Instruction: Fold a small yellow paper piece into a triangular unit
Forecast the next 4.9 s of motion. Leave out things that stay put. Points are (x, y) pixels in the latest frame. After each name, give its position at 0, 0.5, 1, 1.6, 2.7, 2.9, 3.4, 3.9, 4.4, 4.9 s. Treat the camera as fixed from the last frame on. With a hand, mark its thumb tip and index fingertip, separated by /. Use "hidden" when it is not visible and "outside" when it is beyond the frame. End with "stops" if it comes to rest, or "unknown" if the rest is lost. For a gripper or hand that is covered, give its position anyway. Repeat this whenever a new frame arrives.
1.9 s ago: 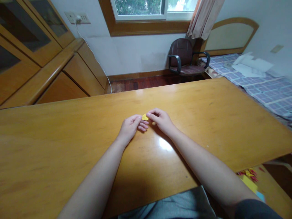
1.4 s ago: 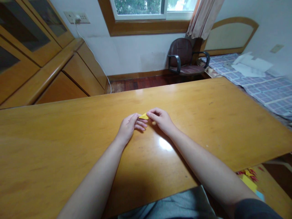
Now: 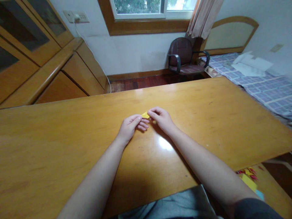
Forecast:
left hand: (143, 117)/(146, 120) (144, 118)/(146, 122) (143, 117)/(144, 122) (143, 116)/(143, 119) (142, 114)/(142, 118) (144, 116)/(141, 117) (143, 117)/(143, 119) (142, 116)/(144, 121) (143, 118)/(142, 118) (143, 118)/(142, 114)

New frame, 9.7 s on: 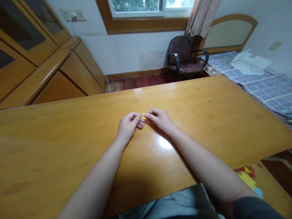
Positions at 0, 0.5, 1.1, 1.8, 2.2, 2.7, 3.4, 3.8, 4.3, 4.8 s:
left hand: (143, 115)/(142, 119) (138, 112)/(138, 116) (140, 113)/(140, 117) (142, 116)/(142, 115) (140, 114)/(139, 115) (142, 116)/(140, 120) (145, 120)/(144, 124) (145, 120)/(145, 124) (146, 119)/(145, 121) (143, 116)/(143, 118)
right hand: (145, 115)/(147, 118) (148, 111)/(150, 115) (145, 115)/(146, 118) (148, 112)/(148, 115) (143, 120)/(142, 122) (144, 117)/(143, 119) (145, 116)/(146, 118) stops

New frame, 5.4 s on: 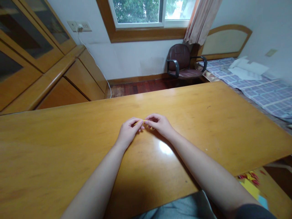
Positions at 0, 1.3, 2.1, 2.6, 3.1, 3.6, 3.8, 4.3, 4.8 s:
left hand: (144, 122)/(144, 124) (144, 121)/(144, 121) (141, 120)/(142, 115) stops
right hand: (145, 122)/(145, 121) (146, 120)/(147, 122) (149, 116)/(150, 113) (146, 121)/(146, 118) (145, 122)/(143, 122) (145, 122)/(143, 119) stops

